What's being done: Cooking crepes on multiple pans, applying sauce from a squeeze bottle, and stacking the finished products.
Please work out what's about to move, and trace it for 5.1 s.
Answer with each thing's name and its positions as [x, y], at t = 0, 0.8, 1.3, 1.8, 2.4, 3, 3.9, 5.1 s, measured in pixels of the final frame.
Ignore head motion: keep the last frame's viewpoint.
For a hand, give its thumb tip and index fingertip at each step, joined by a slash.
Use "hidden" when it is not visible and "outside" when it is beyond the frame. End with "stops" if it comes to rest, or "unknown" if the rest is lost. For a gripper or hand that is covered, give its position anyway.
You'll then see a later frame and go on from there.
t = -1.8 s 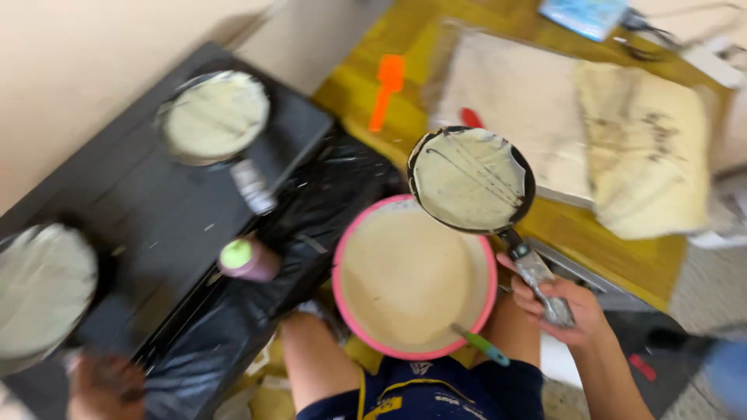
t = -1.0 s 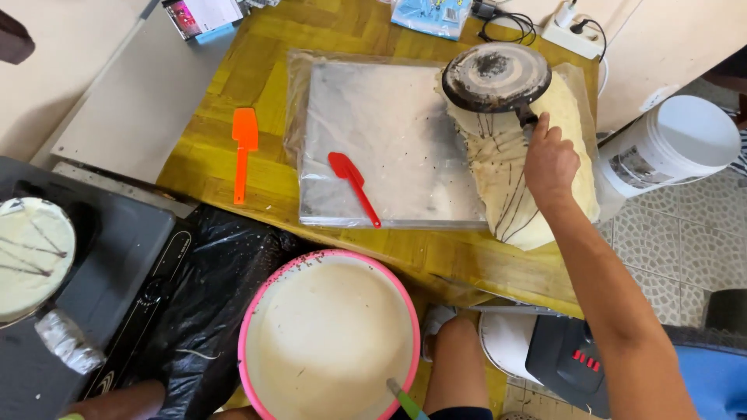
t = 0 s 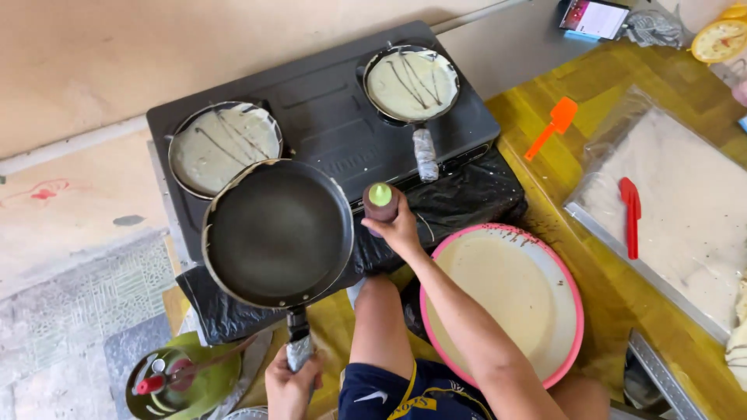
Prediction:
black frying pan with foil-wrapped handle: [278, 233] [533, 332] [407, 235] [511, 332] outside outside [470, 261] [496, 281]
sauce squeeze bottle with green cap: [381, 205] [597, 394] [530, 263] hidden hidden hidden [388, 214] [388, 214]
red spatula: [631, 215] [631, 215] [631, 215] [631, 215] outside outside [642, 231] [645, 227]
ladle with green handle: [528, 390] [528, 390] [528, 390] [528, 390] [528, 390] [528, 390] [528, 390] [589, 357]
left hand: [323, 360]/[315, 365] [488, 402]/[470, 405] [391, 353]/[387, 360] unknown
right hand: [367, 224]/[397, 188] [563, 397]/[582, 369] [510, 261]/[543, 237] [523, 231]/[536, 213] outside outside [624, 267]/[652, 250] outside/[639, 399]

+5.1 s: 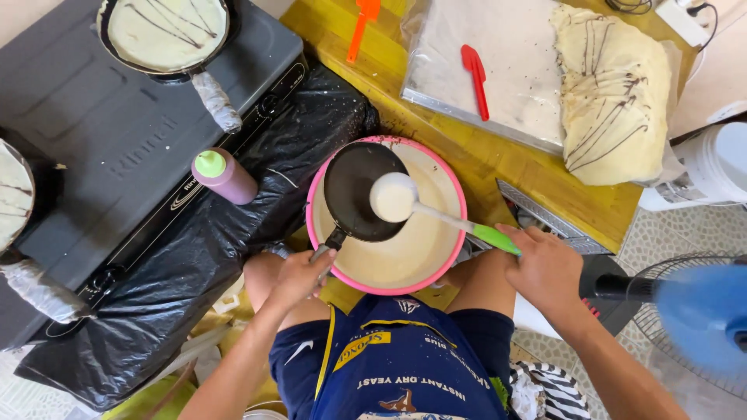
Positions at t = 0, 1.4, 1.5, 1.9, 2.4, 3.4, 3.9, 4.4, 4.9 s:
black frying pan with foil-wrapped handle: [366, 191] [409, 210] [417, 204] [429, 200] [438, 211] [391, 208] [385, 193] [330, 84] [164, 27]
black frying pan with foil-wrapped handle: [165, 28] [165, 28] [165, 28] [165, 28] [165, 28] [165, 28] [165, 28] outside [462, 47]
ladle with green handle: [449, 219] [442, 202] [445, 197] [453, 195] [454, 190] [428, 274] [432, 276] [435, 277] [438, 278]
crepe with chocolate stripes: [166, 27] [166, 27] [166, 27] [166, 27] [166, 27] [166, 27] [166, 27] outside [462, 46]
left hand: [335, 254]/[328, 271] [380, 259]/[366, 278] [380, 267]/[365, 285] [387, 282]/[380, 295] [387, 287]/[380, 303] [319, 265]/[321, 266] [347, 263]/[333, 267] [327, 184]/[329, 198] [214, 87]/[233, 101]
right hand: [510, 252]/[501, 232] [489, 253]/[487, 221] [489, 252]/[489, 222] [501, 249]/[501, 221] [493, 251]/[496, 221] [447, 300]/[441, 274] [373, 227]/[370, 224] [209, 50]/[209, 62] [512, 141]/[484, 142]

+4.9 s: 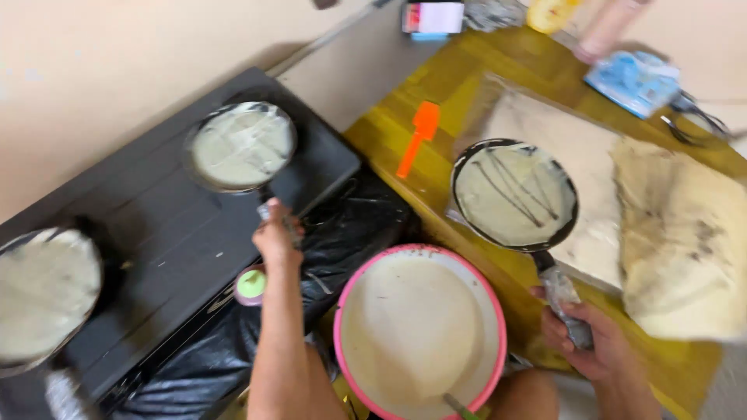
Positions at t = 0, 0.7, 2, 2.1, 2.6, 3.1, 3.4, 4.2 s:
black frying pan with foil-wrapped handle: [515, 195] [690, 193] [133, 368] [200, 352] [451, 378] [405, 347] [193, 336] [456, 343]
sauce squeeze bottle with green cap: [251, 287] hidden [282, 284] [319, 299] outside [505, 390] [312, 296] [274, 297]
crepe with chocolate stripes: [515, 195] [657, 223] [661, 197] stops
left hand: [273, 200]/[287, 212] [310, 303]/[364, 310] outside outside outside outside outside outside
right hand: [565, 304]/[533, 294] [707, 278]/[731, 257] [267, 295]/[294, 258] [310, 303]/[330, 264] outside/[505, 385] [480, 372]/[515, 336] [303, 308]/[330, 263] [535, 249]/[542, 221]

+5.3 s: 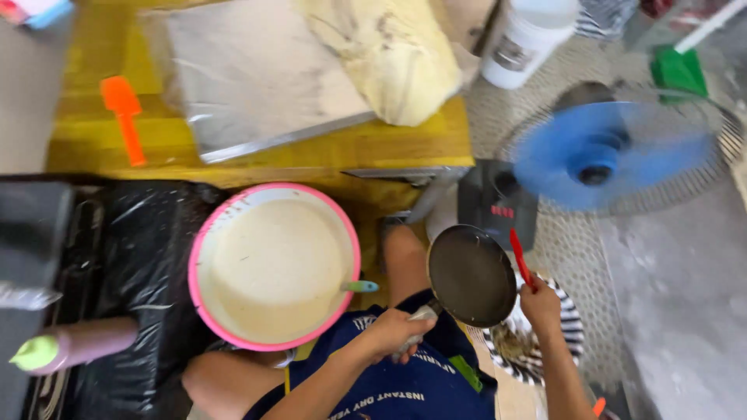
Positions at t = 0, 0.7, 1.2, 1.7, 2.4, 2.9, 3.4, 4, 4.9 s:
black frying pan with foil-wrapped handle: [472, 275] [188, 315] [215, 307] [229, 277] [202, 274] [238, 244] [262, 249] [280, 239] [265, 275]
red spatula: [522, 259] [250, 113] stops
ladle with green handle: [353, 286] [353, 286] [330, 259] [327, 249] [238, 237] [263, 250] [305, 212] [298, 207] [348, 269]
left hand: [434, 320]/[419, 340] [239, 393]/[261, 403] [250, 380]/[256, 403] [250, 344]/[245, 370] [235, 343]/[263, 352] [260, 300]/[281, 316] [280, 327]/[276, 352] [287, 333]/[297, 348] [241, 371]/[224, 391]
right hand: [527, 285]/[528, 271] [272, 163]/[270, 144] [359, 250]/[361, 255] [382, 237]/[373, 227] [323, 232]/[300, 221] [341, 250]/[320, 232] [365, 236]/[360, 212] [366, 231]/[356, 206] [390, 268]/[372, 260]

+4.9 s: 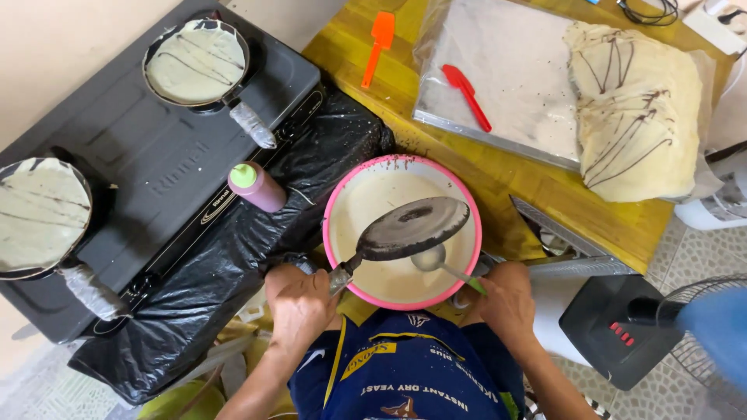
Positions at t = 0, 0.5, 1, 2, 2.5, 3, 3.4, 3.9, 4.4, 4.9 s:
black frying pan with foil-wrapped handle: [413, 229] [381, 204] [391, 230] [56, 209] [55, 213] [53, 217] stops
black frying pan with foil-wrapped handle: [33, 217] [33, 217] [33, 217] [377, 127] [658, 43] [635, 20] [267, 163] [164, 279] [396, 246] [431, 248]
sauce squeeze bottle with green cap: [257, 187] [257, 187] [257, 187] [257, 187] [257, 187] [257, 187] [256, 184] [256, 182] [459, 282] [509, 296]
ladle with green handle: [455, 272] [441, 289] [447, 290] [460, 292] stops
crepe with chocolate stripes: [33, 216] [33, 216] [33, 216] [378, 129] [505, 105] [604, 85] [618, 70] stops
left hand: [340, 286]/[322, 290] [353, 281]/[341, 289] [368, 313]/[366, 325] [103, 267]/[124, 270] unknown
right hand: [490, 297]/[477, 279] [461, 325]/[459, 291] [191, 288]/[204, 277] [460, 219]/[425, 221] [631, 152]/[676, 122] [648, 110]/[663, 83] [377, 240]/[349, 260] [248, 197]/[266, 161] [430, 303]/[445, 259] [476, 303]/[498, 281]

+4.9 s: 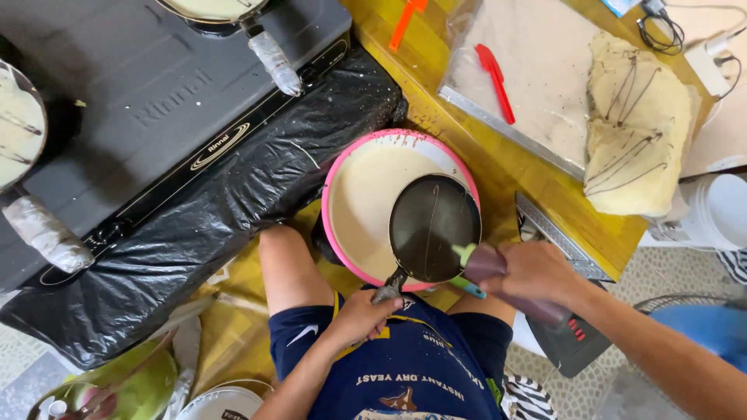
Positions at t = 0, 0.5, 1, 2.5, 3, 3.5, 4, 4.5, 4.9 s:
black frying pan with foil-wrapped handle: [435, 228] [163, 187] [315, 203] [372, 168] [427, 181] [447, 200] [454, 200] [444, 204] [402, 183]
sauce squeeze bottle with green cap: [514, 283] [312, 154] [245, 144] stops
ladle with green handle: [461, 283] [461, 283] [434, 270] [470, 171] [467, 198] [514, 201] [529, 204] [488, 206] [491, 231]
left hand: [400, 300]/[385, 315] [242, 317]/[238, 341] [304, 314]/[295, 329] [342, 234]/[349, 260] [393, 228]/[388, 252] [396, 267]/[383, 280] [401, 275]/[392, 290] [393, 272]/[385, 288] [348, 252]/[326, 255]
right hand: [480, 287]/[500, 268] [295, 168]/[319, 127] [421, 264]/[439, 251] [502, 222]/[506, 198] [495, 250]/[505, 228] [525, 258]/[532, 241] [537, 266]/[553, 246] [497, 262]/[504, 244] [500, 274]/[505, 261]

